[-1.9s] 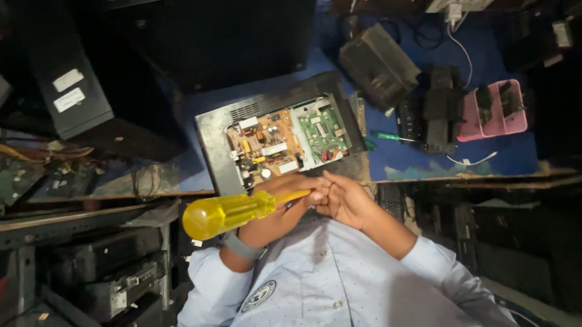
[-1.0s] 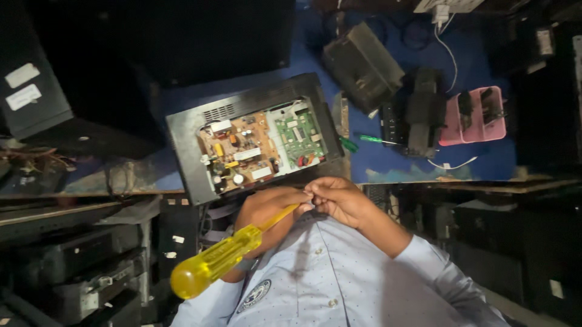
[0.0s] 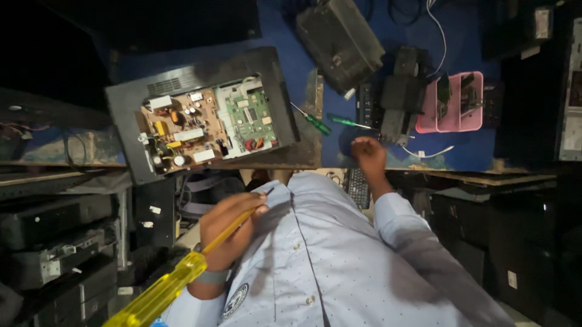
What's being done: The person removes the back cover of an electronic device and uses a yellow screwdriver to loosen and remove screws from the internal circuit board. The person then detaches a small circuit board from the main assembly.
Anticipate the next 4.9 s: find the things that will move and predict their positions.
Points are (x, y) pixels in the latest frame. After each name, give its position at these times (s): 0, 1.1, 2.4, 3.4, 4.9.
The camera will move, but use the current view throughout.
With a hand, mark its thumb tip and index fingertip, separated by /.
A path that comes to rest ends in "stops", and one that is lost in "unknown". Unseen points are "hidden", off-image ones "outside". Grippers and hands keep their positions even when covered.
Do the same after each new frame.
yellow screwdriver: (191, 267) (166, 295) (255, 109) (262, 127) (264, 100)
left hand: (263, 209)/(260, 200) (244, 207)/(237, 200) (259, 144)/(258, 132) (252, 147)/(250, 145) (255, 141)/(260, 135)
right hand: (351, 138)/(352, 136) (340, 144)/(343, 140) (235, 139)/(228, 120) (240, 145)/(243, 147) (258, 96)/(237, 120)

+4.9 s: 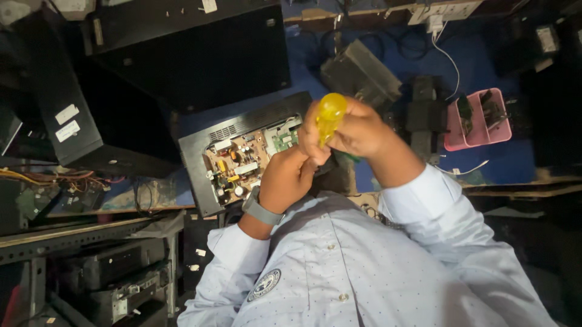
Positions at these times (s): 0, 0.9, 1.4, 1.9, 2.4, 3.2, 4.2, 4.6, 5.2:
yellow screwdriver: (328, 121) (354, 133) (349, 126) (358, 127) (334, 127) (326, 130) (349, 139) (351, 133) (351, 123)
left hand: (318, 158)/(322, 152) (334, 162)/(327, 150) (334, 156)/(326, 152) (326, 165)/(330, 155) (315, 161)/(311, 148) (314, 161)/(317, 149) (321, 171)/(321, 160) (329, 167)/(318, 154) (324, 160)/(326, 148)
right hand: (332, 114)/(313, 135) (411, 111)/(370, 142) (378, 163)/(346, 143) (374, 146)/(380, 152) (307, 142)/(336, 107) (332, 124)/(311, 111) (369, 113)/(334, 154) (314, 148)/(340, 114) (351, 133)/(335, 107)

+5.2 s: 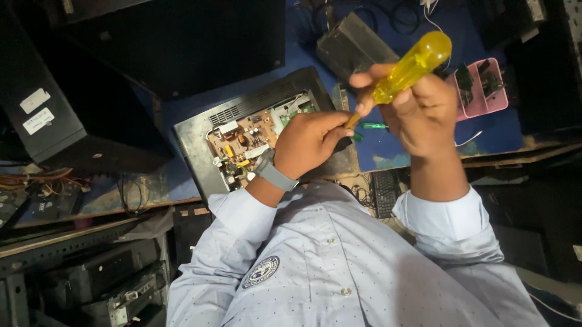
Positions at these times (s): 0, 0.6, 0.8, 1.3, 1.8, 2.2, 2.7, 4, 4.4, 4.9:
yellow screwdriver: (391, 88) (372, 79) (357, 83) (352, 78) (362, 59) (366, 59) (368, 67) (370, 96) (360, 101) (342, 115)
left hand: (353, 133)/(354, 121) (360, 123)/(339, 118) (354, 115)/(341, 112) (350, 106)/(342, 110) (354, 119)/(346, 100) (355, 124)/(344, 109) (348, 127)/(348, 110) (345, 138)/(347, 122) (347, 136)/(342, 124) (342, 137)/(333, 133)
right hand: (403, 95)/(379, 69) (414, 96)/(411, 91) (407, 110)/(404, 106) (385, 112)/(387, 102) (353, 83)/(357, 77) (361, 88)/(354, 73) (359, 96)/(352, 81) (351, 121)/(355, 91) (373, 117)/(376, 91) (364, 129)/(364, 118)

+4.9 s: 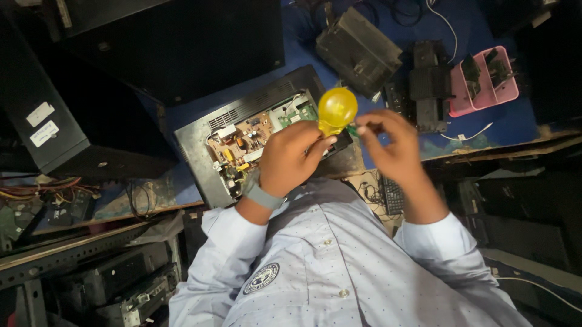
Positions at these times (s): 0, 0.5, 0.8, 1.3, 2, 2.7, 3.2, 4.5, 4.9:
yellow screwdriver: (334, 118) (138, 160) (148, 141) (162, 132) (182, 121) (180, 125) (175, 128) (261, 53) (266, 55)
left hand: (335, 140)/(326, 136) (260, 165)/(247, 145) (253, 160)/(239, 139) (259, 158)/(245, 136) (268, 157)/(255, 134) (268, 155)/(250, 135) (264, 153)/(244, 135) (277, 113)/(268, 93) (278, 112)/(269, 87)
right hand: (358, 130)/(357, 119) (332, 152)/(327, 145) (335, 151)/(331, 147) (332, 152)/(334, 149) (339, 141)/(335, 135) (387, 139)/(386, 141) (392, 131)/(391, 130) (259, 92)/(261, 80) (262, 91)/(261, 79)

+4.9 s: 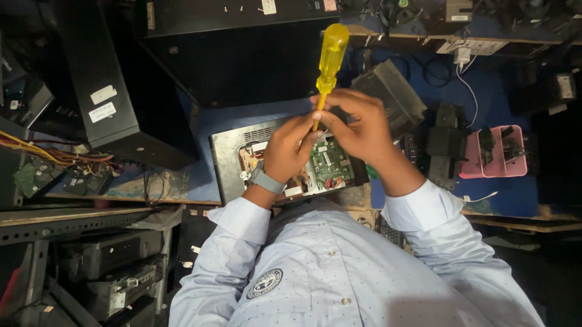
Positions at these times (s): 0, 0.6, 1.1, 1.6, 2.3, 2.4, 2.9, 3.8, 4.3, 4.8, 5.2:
yellow screwdriver: (326, 84) (331, 95) (344, 91) (368, 92) (362, 103) (361, 113) (327, 96) (352, 103) (344, 95) (347, 101) (350, 105)
left hand: (320, 133)/(319, 110) (318, 138)/(322, 119) (317, 142)/(319, 130) (325, 143)/(324, 128) (330, 142)/(323, 132) (332, 144)/(324, 131) (327, 136)/(319, 125) (331, 138)/(326, 131) (334, 139)/(330, 116) (330, 135)/(325, 118) (324, 142)/(321, 132)
right hand: (317, 113)/(318, 103) (318, 122)/(321, 110) (316, 97)/(330, 77) (397, 88)/(380, 101) (372, 117)/(356, 122) (379, 129)/(367, 131) (359, 88)/(334, 72) (347, 112)/(349, 92) (346, 105)/(340, 77) (328, 112)/(338, 104) (341, 117)/(334, 103)

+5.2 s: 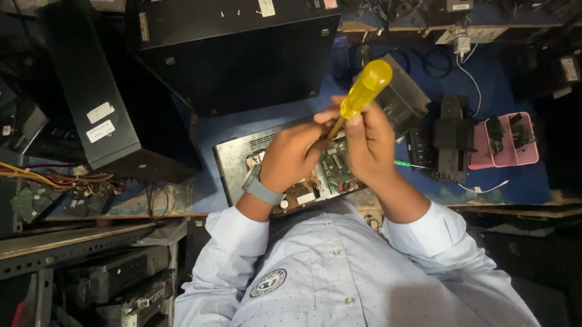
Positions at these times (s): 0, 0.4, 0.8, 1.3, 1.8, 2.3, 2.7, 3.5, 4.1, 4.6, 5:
yellow screwdriver: (354, 106) (350, 105) (356, 114) (343, 107) (326, 120) (258, 145) (176, 203) (211, 272) (294, 304) (302, 312) (269, 271)
left hand: (330, 144)/(326, 135) (331, 146)/(334, 127) (330, 149)/(331, 135) (333, 146)/(327, 130) (341, 150)/(319, 144) (320, 147)/(305, 145) (274, 161)/(265, 163) (272, 185)/(268, 182) (297, 210)/(295, 204) (291, 226)/(289, 217) (267, 194)/(269, 187)
right hand: (347, 119)/(338, 106) (339, 124)/(335, 113) (331, 131)/(328, 122) (338, 130)/(337, 120) (344, 131)/(342, 120) (324, 160)/(323, 142) (318, 155)/(319, 150) (417, 150)/(416, 149) (397, 186)/(399, 184) (400, 180)/(402, 180) (393, 168)/(397, 155)

